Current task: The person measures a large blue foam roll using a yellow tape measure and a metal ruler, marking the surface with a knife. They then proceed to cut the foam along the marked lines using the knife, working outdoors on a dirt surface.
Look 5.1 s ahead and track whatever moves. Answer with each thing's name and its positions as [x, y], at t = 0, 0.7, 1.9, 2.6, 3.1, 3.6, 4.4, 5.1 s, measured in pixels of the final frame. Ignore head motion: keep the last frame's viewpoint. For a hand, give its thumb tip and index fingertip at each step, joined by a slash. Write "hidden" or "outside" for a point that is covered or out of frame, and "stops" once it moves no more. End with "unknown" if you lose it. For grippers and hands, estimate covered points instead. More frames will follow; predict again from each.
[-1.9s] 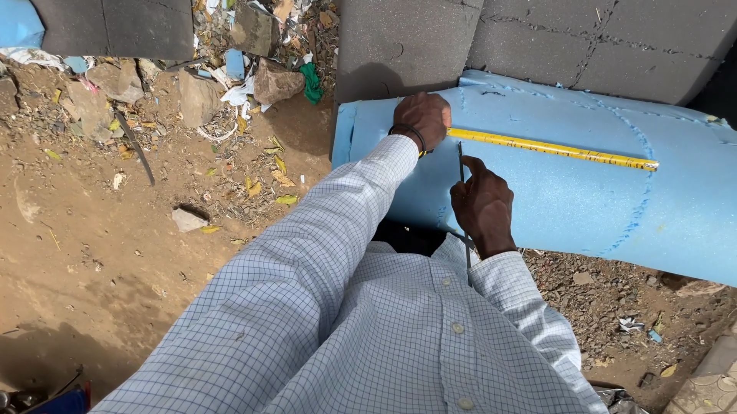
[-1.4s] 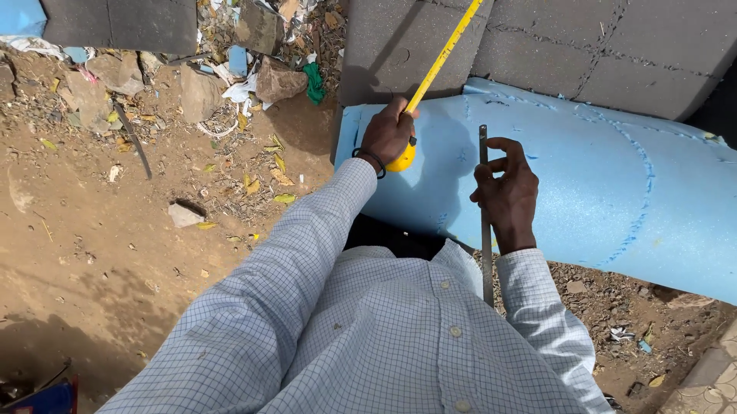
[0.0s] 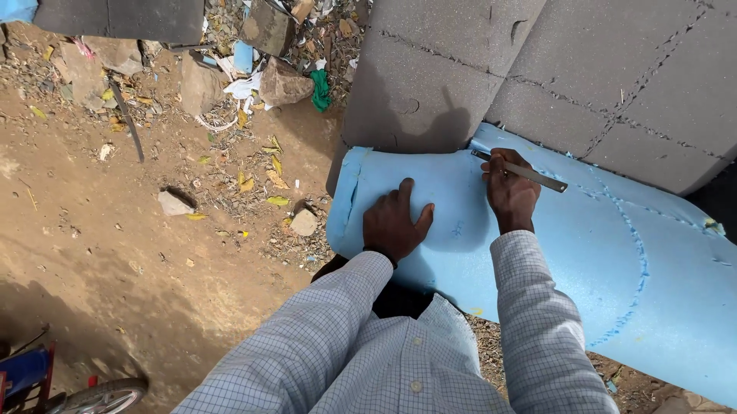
metal hacksaw blade: [519, 170] [519, 141] [509, 231] [508, 276] [474, 322] [466, 346] [520, 183] [541, 191]
left hand: [432, 205]/[411, 185] [434, 206]/[413, 186] [434, 205]/[413, 183] [435, 203]/[415, 182] [434, 203]/[413, 179] [430, 201]/[409, 177] [420, 242]/[397, 207] [425, 239]/[402, 205]
right hand: [496, 156]/[487, 154] [498, 142]/[486, 144] [492, 205]/[483, 198] [491, 242]/[482, 230] [465, 283]/[461, 266] [460, 309]/[454, 291] [496, 173]/[485, 166] [510, 185]/[497, 175]

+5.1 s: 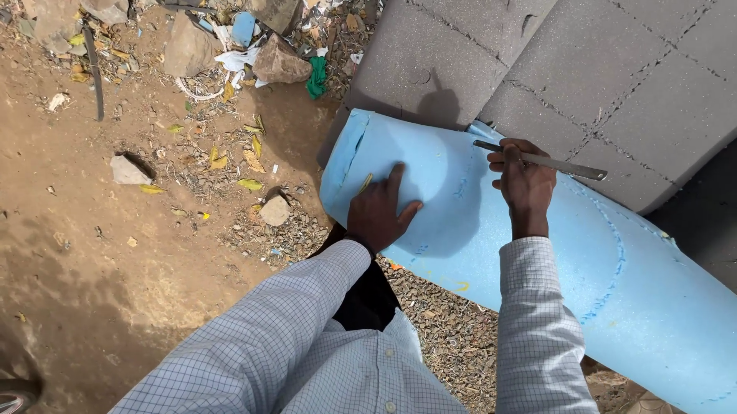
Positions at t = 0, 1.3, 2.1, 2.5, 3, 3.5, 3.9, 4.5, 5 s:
yellow tape measure: hidden hidden [339, 318] [348, 330] [316, 321] [302, 251] [294, 222] [305, 216] [308, 213]
metal hacksaw blade: [540, 160] [434, 339] [414, 333] [428, 293] [369, 313] [433, 279] [438, 249] [441, 249] [443, 242]
left hand: [419, 203]/[400, 166] [407, 208]/[398, 165] [386, 290]/[387, 269] [407, 324]/[405, 267] [391, 356]/[399, 282] [341, 243]/[339, 233] [322, 206]/[319, 205] [328, 193]/[326, 194] [327, 193]/[325, 194]
right hand: [512, 151]/[498, 144] [425, 302]/[428, 285] [431, 339]/[426, 300] [413, 306]/[430, 284] [351, 317]/[348, 296] [419, 258]/[420, 258] [424, 243]/[420, 248] [427, 247]/[420, 255] [427, 242]/[428, 246]

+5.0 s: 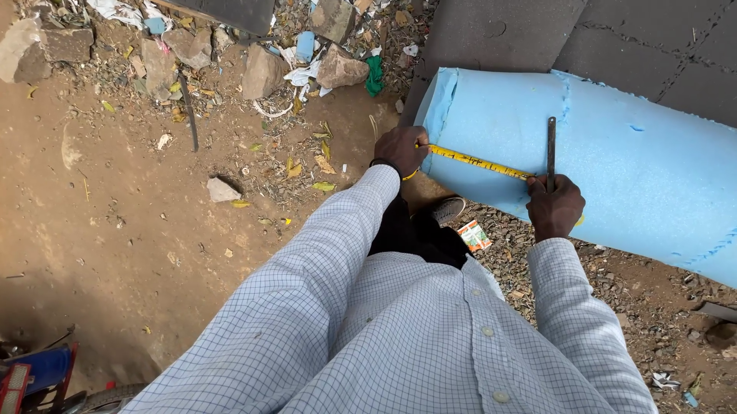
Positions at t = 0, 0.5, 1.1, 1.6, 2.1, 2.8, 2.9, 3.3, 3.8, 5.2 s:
yellow tape measure: [409, 171] [406, 172] [404, 170] [402, 168] [391, 176] [436, 174] [445, 168] [443, 166] [441, 165] [458, 177]
metal hacksaw blade: [550, 177] [550, 177] [565, 195] [530, 207] [543, 193] [517, 232] [524, 222] [503, 236] [487, 253] [611, 297]
left hand: [426, 148]/[424, 150] [425, 149]/[423, 149] [424, 148]/[423, 147] [424, 147]/[422, 145] [418, 158]/[415, 156] [462, 148]/[460, 147] [472, 143]/[468, 141] [469, 141]/[465, 139] [470, 141]/[464, 139] [482, 146]/[475, 149]
right hand: [532, 181]/[534, 184] [534, 181]/[534, 186] [561, 208]/[557, 205] [526, 220]/[528, 213] [542, 206]/[541, 201] [513, 248]/[512, 244] [519, 238]/[519, 234] [498, 252]/[499, 252] [481, 270]/[486, 269] [598, 310]/[593, 304]

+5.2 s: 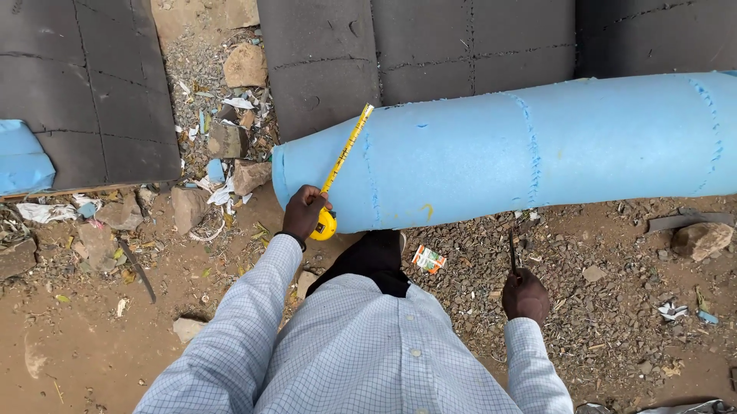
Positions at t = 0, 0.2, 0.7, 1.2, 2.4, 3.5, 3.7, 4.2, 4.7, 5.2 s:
yellow tape measure: [322, 224] [345, 213] [384, 185] [483, 174] outside outside outside outside outside outside
metal hacksaw blade: [514, 262] [496, 295] [535, 260] [621, 302] outside outside outside outside outside outside
left hand: [325, 193]/[325, 198] [343, 178]/[346, 186] [385, 150]/[391, 160] [494, 133]/[492, 149] outside outside outside outside outside outside
right hand: [507, 278]/[507, 275] [497, 306]/[493, 305] [538, 275]/[537, 273] [621, 315]/[616, 309] outside outside outside outside outside outside

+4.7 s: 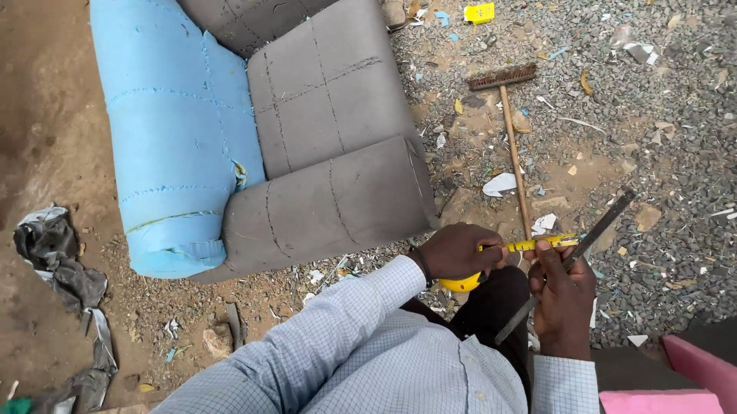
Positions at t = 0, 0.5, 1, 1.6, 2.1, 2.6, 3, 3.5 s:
yellow tape measure: [459, 279] [575, 243] [573, 149] [536, 3] outside outside outside outside
metal hacksaw blade: [564, 267] [672, 155] [619, 63] outside outside outside outside outside
left hand: [502, 250]/[499, 267] [595, 191]/[608, 202] [578, 87]/[584, 106] outside outside outside outside outside
right hand: [542, 241]/[541, 245] [626, 150]/[618, 158] [579, 71]/[590, 81] outside outside outside outside outside

